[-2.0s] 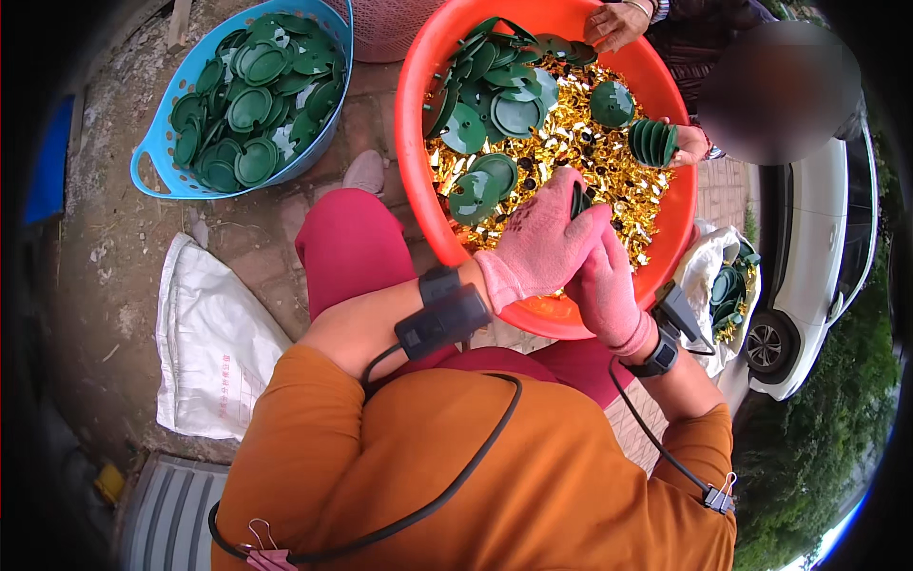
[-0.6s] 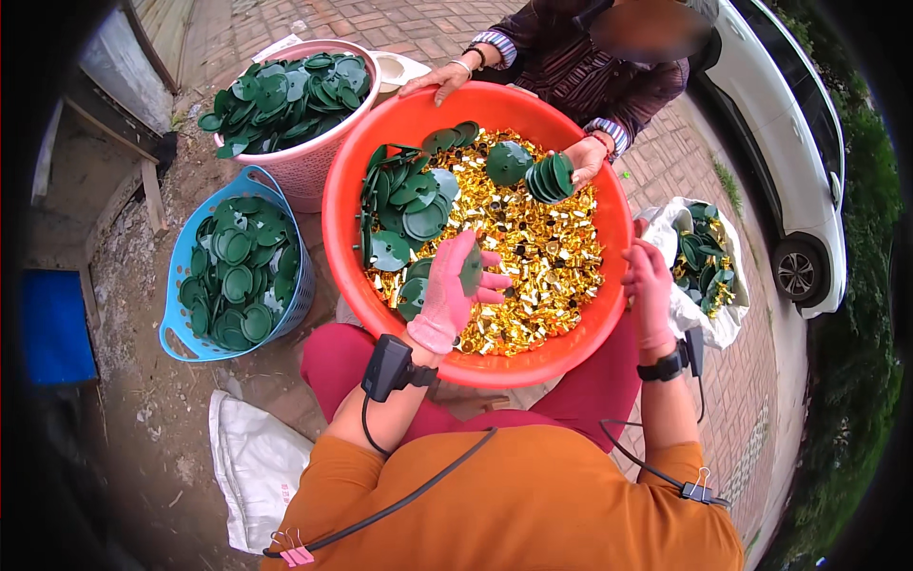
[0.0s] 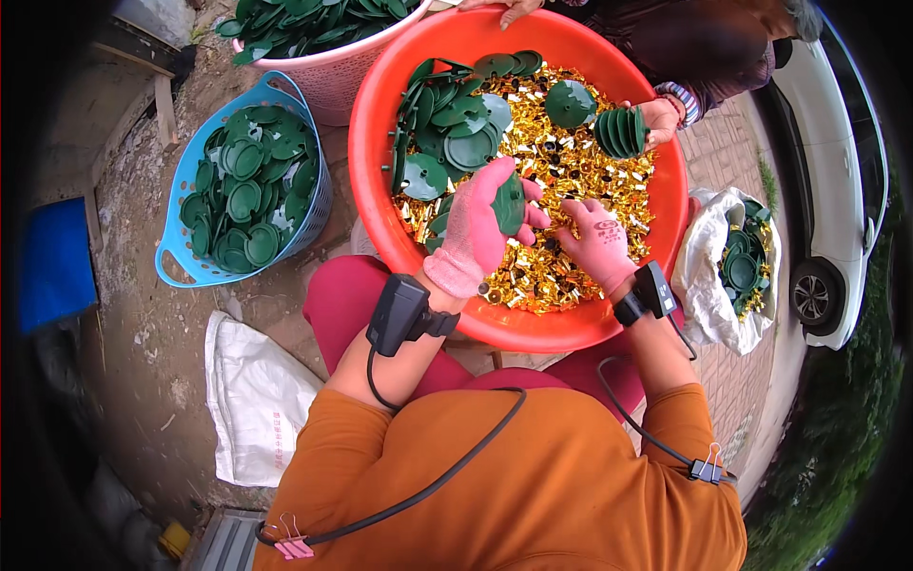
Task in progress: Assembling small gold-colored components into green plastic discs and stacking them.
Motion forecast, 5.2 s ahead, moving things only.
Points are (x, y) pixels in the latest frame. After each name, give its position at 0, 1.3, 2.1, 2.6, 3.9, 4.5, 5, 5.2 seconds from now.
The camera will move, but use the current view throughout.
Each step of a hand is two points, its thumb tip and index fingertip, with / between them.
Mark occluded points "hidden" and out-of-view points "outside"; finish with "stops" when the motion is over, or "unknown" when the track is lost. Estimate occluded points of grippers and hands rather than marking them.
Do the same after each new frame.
white woven sack of assembled discs: (730, 268) (730, 268) (730, 268) (730, 268) (730, 268) (769, 280) (782, 300) (752, 279)
green plastic disc: (509, 204) (538, 244) (547, 224) (523, 268) hidden hidden hidden hidden
left hand: (500, 160)/(524, 175) (542, 189)/(562, 225) (561, 229)/(544, 243) (542, 208)/(562, 259) (717, 166)/(688, 159) (800, 159)/(788, 150) (818, 153)/(806, 147) (773, 147)/(762, 147)
right hand: (564, 226)/(568, 216) (553, 250)/(559, 213) (553, 234)/(550, 253) (544, 280)/(545, 247) (738, 352)/(725, 352) (779, 347)/(777, 335) (787, 371)/(785, 355) (763, 346)/(763, 334)

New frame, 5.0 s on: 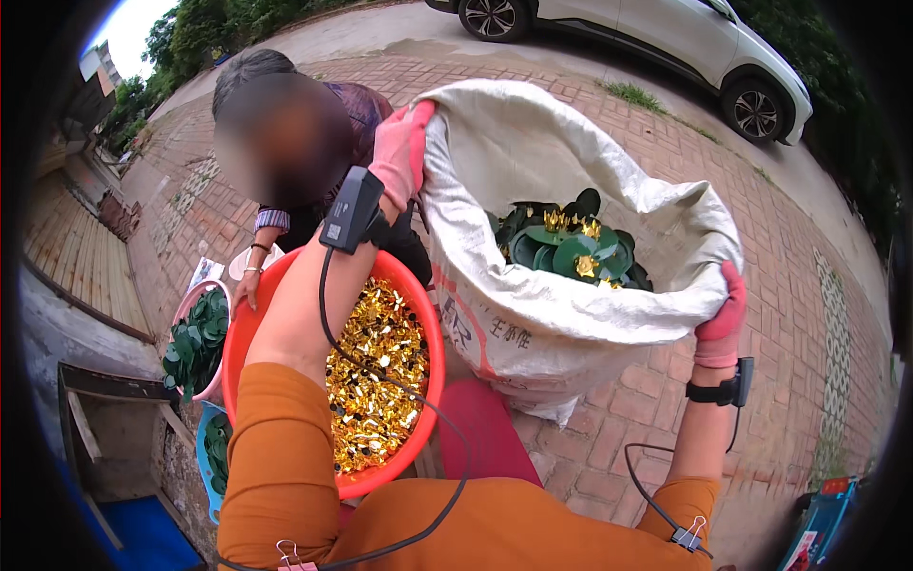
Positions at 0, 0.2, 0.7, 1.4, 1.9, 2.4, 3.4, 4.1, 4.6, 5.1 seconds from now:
white woven sack of assembled discs: (571, 257) (538, 273) (534, 248) (488, 274) stops
stack of green plastic discs: hidden hidden hidden (318, 324) (307, 332) (291, 399) (247, 434) (244, 438) stops
left hand: (425, 104)/(433, 110) (414, 164)/(423, 170) (411, 143)/(421, 147) (299, 329)/(326, 315) (312, 320)/(320, 302) (298, 378)/(303, 354) (251, 414)/(263, 385) (252, 421)/(263, 386) (245, 423)/(261, 390) (255, 416)/(261, 388)
right hand: (721, 267)/(704, 254) (669, 280)/(663, 266) (709, 259)/(691, 249) (347, 349)/(341, 302) (332, 337)/(325, 296) (319, 401)/(312, 357) (276, 435)/(259, 399) (282, 449)/(257, 408) (281, 449)/(253, 414) (270, 444)/(241, 399)

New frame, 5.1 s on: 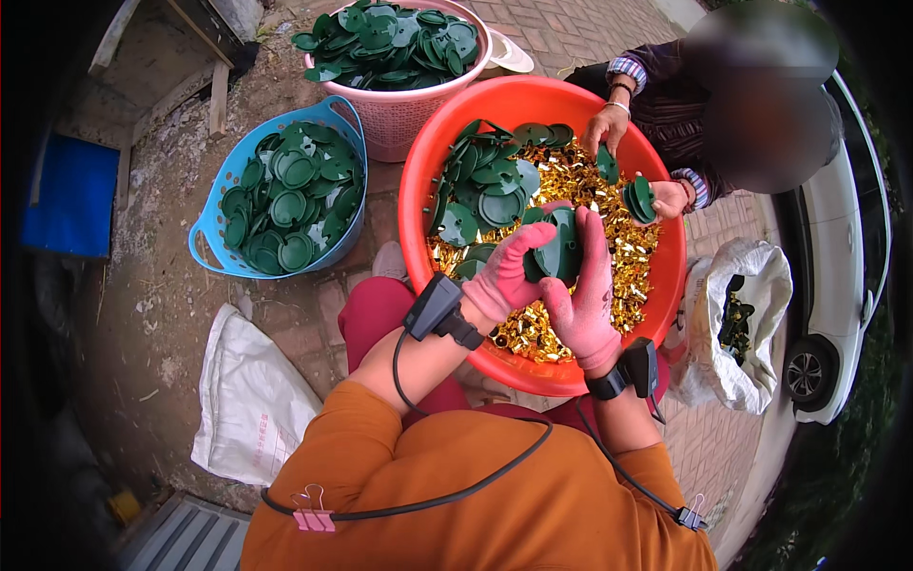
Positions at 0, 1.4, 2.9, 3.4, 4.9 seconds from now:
stack of green plastic discs: (553, 246) (534, 219) (551, 252) (541, 259) (549, 265)
left hand: (545, 227)/(572, 206) (494, 191)/(534, 182) (525, 221)/(552, 218) (539, 240)/(559, 220) (535, 247)/(569, 231)
right hand: (544, 280)/(585, 208) (546, 303)/(553, 282) (586, 273)/(590, 236) (581, 265)/(581, 237) (580, 286)/(589, 238)

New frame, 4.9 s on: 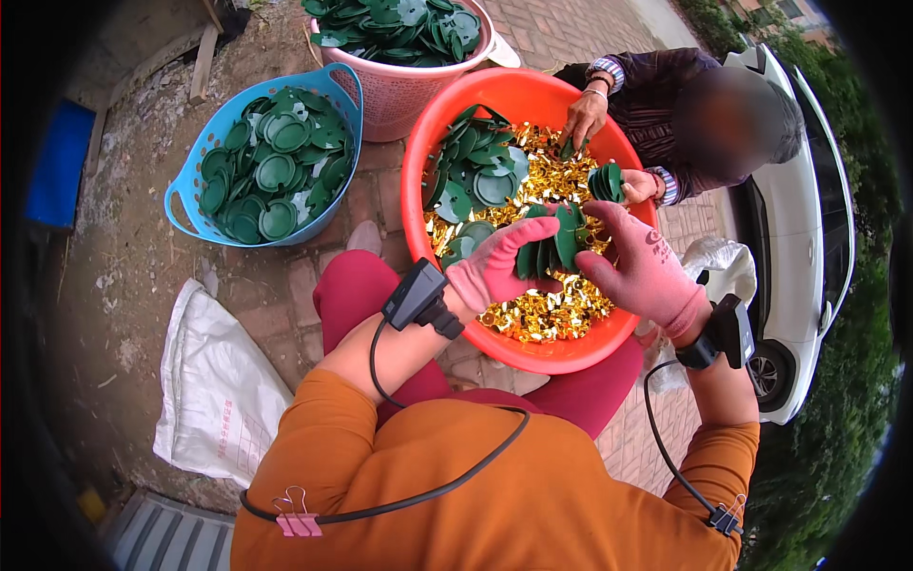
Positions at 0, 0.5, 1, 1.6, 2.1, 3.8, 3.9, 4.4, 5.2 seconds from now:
stack of green plastic discs: (552, 241) (546, 247) (551, 254) (541, 238) (543, 247) (548, 260) (546, 256) (542, 283) (555, 270)
green plastic disc: hidden hidden hidden hidden hidden hidden hidden (562, 282) (653, 273)
left hand: (543, 223)/(570, 212) (543, 223)/(573, 227) (551, 242)/(576, 232) (525, 217)/(566, 208) (536, 227)/(570, 221) (566, 285)/(563, 238) (563, 286)/(560, 236) (559, 249)/(576, 267) (567, 253)/(587, 253)
right hand: (585, 260)/(592, 219) (583, 254)/(578, 226) (603, 232)/(591, 230) (590, 282)/(588, 271) (570, 285)/(567, 268) (562, 273)/(560, 268) (567, 265)/(560, 270) (582, 296)/(578, 259) (676, 285)/(662, 291)

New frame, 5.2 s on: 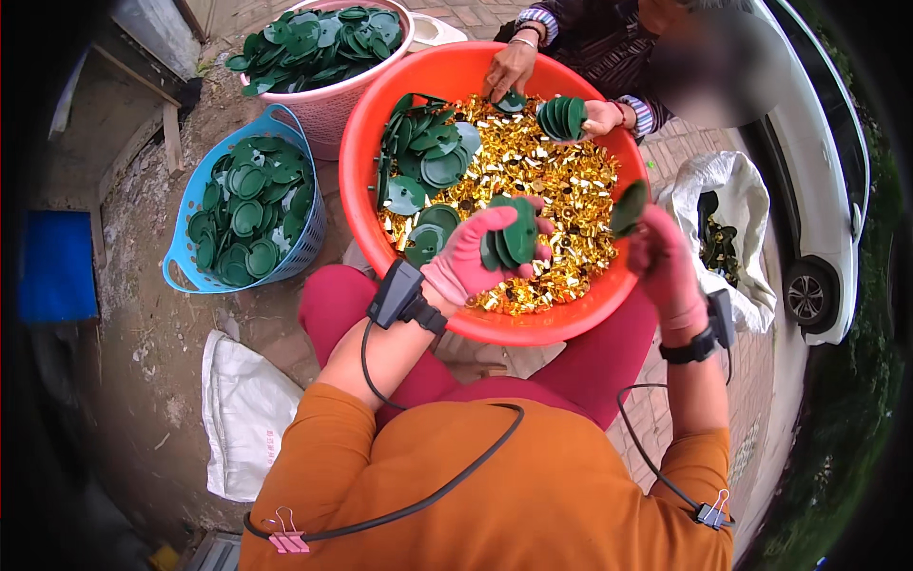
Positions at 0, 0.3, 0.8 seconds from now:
stack of green plastic discs: (509, 234) (480, 220) (504, 247)
left hand: (513, 212)/(544, 207) (479, 186)/(497, 183) (517, 212)/(520, 215)
right hand: (658, 216)/(644, 227) (576, 247)/(573, 236) (538, 257)/(541, 243)

